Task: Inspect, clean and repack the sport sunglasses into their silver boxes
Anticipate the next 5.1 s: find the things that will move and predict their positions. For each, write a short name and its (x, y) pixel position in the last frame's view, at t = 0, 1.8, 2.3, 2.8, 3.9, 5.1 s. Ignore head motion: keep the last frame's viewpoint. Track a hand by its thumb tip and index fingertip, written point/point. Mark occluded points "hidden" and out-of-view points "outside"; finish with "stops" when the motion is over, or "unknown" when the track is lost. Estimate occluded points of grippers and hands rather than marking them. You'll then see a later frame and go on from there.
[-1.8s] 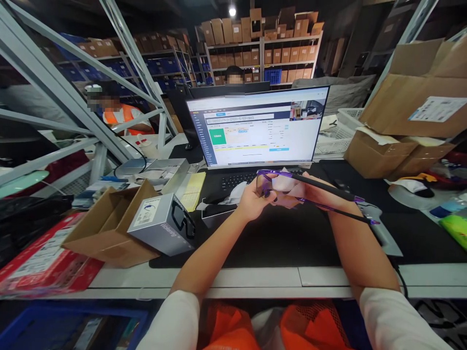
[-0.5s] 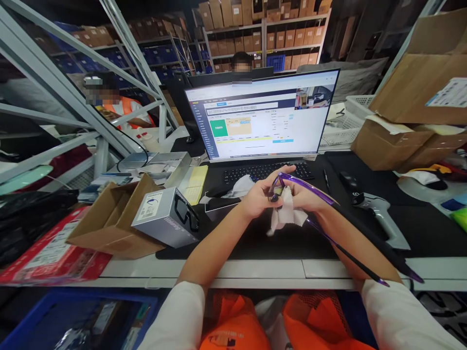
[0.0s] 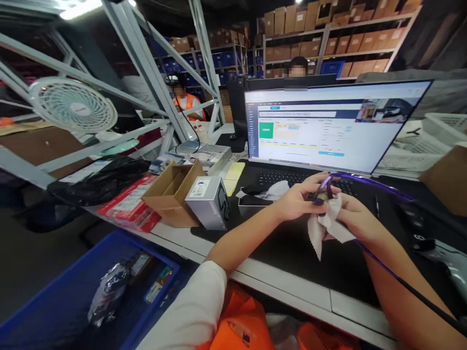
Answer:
purple sport sunglasses: (330, 189) hidden hidden (293, 180) (319, 200) (318, 192)
pale cleaning cloth: (327, 224) hidden hidden (319, 196) (415, 200) hidden

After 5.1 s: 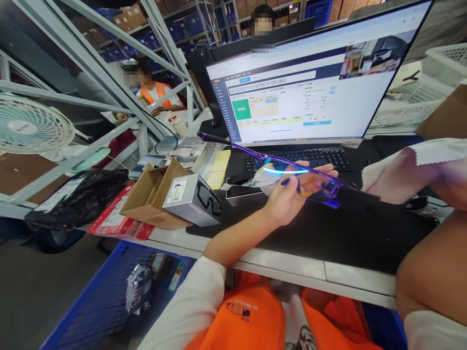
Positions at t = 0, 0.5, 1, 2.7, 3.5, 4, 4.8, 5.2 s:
purple sport sunglasses: (296, 177) (285, 148) (294, 156) (316, 185) (341, 185) (335, 191) (332, 170) (333, 171)
pale cleaning cloth: hidden hidden (307, 176) (360, 174) (393, 146) (369, 149) (394, 152) (392, 152)
left hand: (295, 173)/(311, 164) (287, 159)/(278, 147) (285, 166)/(282, 154) (295, 183)/(313, 167) (323, 206)/(303, 186) (333, 228)/(310, 194) (307, 179)/(293, 171) (313, 199)/(302, 142)

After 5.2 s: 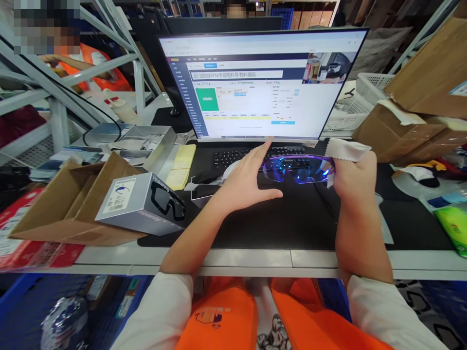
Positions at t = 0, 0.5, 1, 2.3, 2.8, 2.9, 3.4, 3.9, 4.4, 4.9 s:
purple sport sunglasses: (299, 169) (261, 148) (179, 118) (261, 140) (209, 115) (211, 116) (186, 123) (223, 135) (237, 142) (271, 190)
pale cleaning cloth: (344, 153) (349, 155) (363, 174) stops
narrow translucent temple sleeve: hidden hidden hidden hidden hidden hidden hidden (328, 155) (317, 156) (305, 177)
left hand: (282, 196)/(272, 140) (257, 154)/(253, 142) (183, 119)/(185, 115) (255, 153)/(254, 141) (214, 131)/(210, 117) (213, 134)/(212, 117) (186, 142)/(189, 119) (225, 146)/(219, 125) (238, 150)/(236, 135) (263, 179)/(266, 159)
right hand: (329, 142)/(332, 165) (360, 136)/(356, 145) (368, 142)/(369, 140) (266, 151)/(268, 154) (214, 181)/(218, 178) unknown

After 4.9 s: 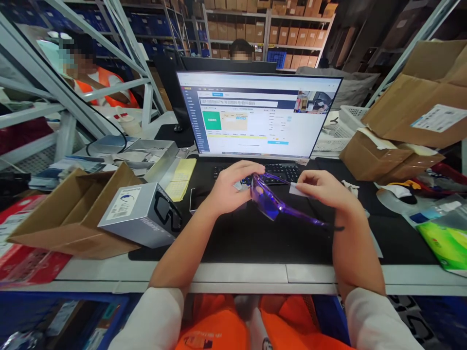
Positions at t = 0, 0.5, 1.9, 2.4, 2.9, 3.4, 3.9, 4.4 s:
purple sport sunglasses: (269, 199) (249, 164) (195, 133) (204, 136) (230, 141) (262, 166) (268, 173) (277, 189)
narrow translucent temple sleeve: (298, 190) (294, 162) (201, 129) (206, 131) (233, 139) (266, 164) hidden hidden
white translucent protective bag: (229, 189) (229, 189) (229, 189) (228, 180) (295, 200) (273, 203) (287, 195) (275, 174)
left hand: (261, 190)/(264, 173) (251, 161)/(251, 160) (197, 139)/(200, 134) (199, 145)/(209, 138) (228, 156)/(235, 146) (263, 178)/(258, 171) (271, 180)/(261, 174) (278, 196)/(269, 176)
right hand: (296, 186)/(302, 190) (285, 174)/(283, 161) (260, 187)/(259, 191) (243, 165)/(244, 172) (307, 194)/(313, 197) (285, 188)/(294, 198) (282, 184)/(287, 195) (287, 181)/(284, 187)

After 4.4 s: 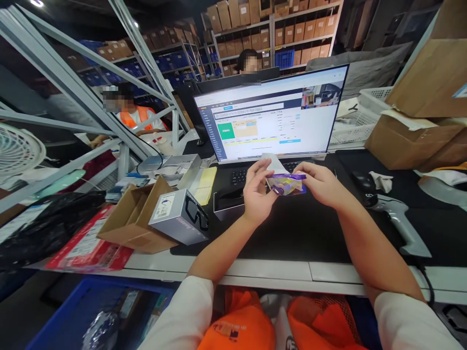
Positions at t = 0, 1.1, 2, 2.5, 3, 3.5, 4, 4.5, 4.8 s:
purple sport sunglasses: (286, 184) (298, 197) (297, 176) (283, 185) (280, 185) (300, 191) (285, 201) (312, 198) (345, 172)
white translucent protective bag: (277, 169) (298, 201) (293, 183) (277, 199) (276, 187) (297, 194) (279, 200) (304, 198) (335, 175)
grey pouch with blue drawstring: hidden hidden hidden hidden hidden (258, 196) (261, 178) (283, 202) (286, 205)
left hand: (287, 190)/(276, 173) (296, 202)/(295, 175) (289, 190)/(294, 185) (278, 184)/(282, 186) (274, 178)/(280, 179) (263, 198)/(259, 196) (251, 171)/(260, 173) (270, 192)/(282, 186) (281, 207)/(296, 196)
right hand: (296, 176)/(294, 182) (292, 197)/(293, 201) (295, 169)/(297, 175) (292, 176)/(301, 187) (271, 205)/(266, 189) (289, 175)/(290, 184) (271, 191)/(266, 192) (300, 180)/(303, 190) (422, 145)/(375, 170)

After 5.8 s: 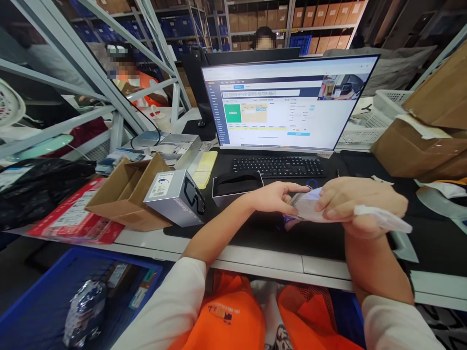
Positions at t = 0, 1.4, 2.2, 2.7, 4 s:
white translucent protective bag: (317, 206) (284, 170) (288, 181) (285, 191) hidden
grey pouch with blue drawstring: (293, 216) (263, 183) (289, 198) (286, 194) (275, 197)
left hand: (297, 217)/(311, 192) (288, 184)/(311, 176) (298, 181)/(288, 193) (285, 185)/(288, 183) (285, 181)/(281, 181)
right hand: (355, 225)/(328, 223) (297, 166)/(305, 181) (289, 182)/(302, 189) (308, 179)/(300, 172) (316, 169)/(314, 164)

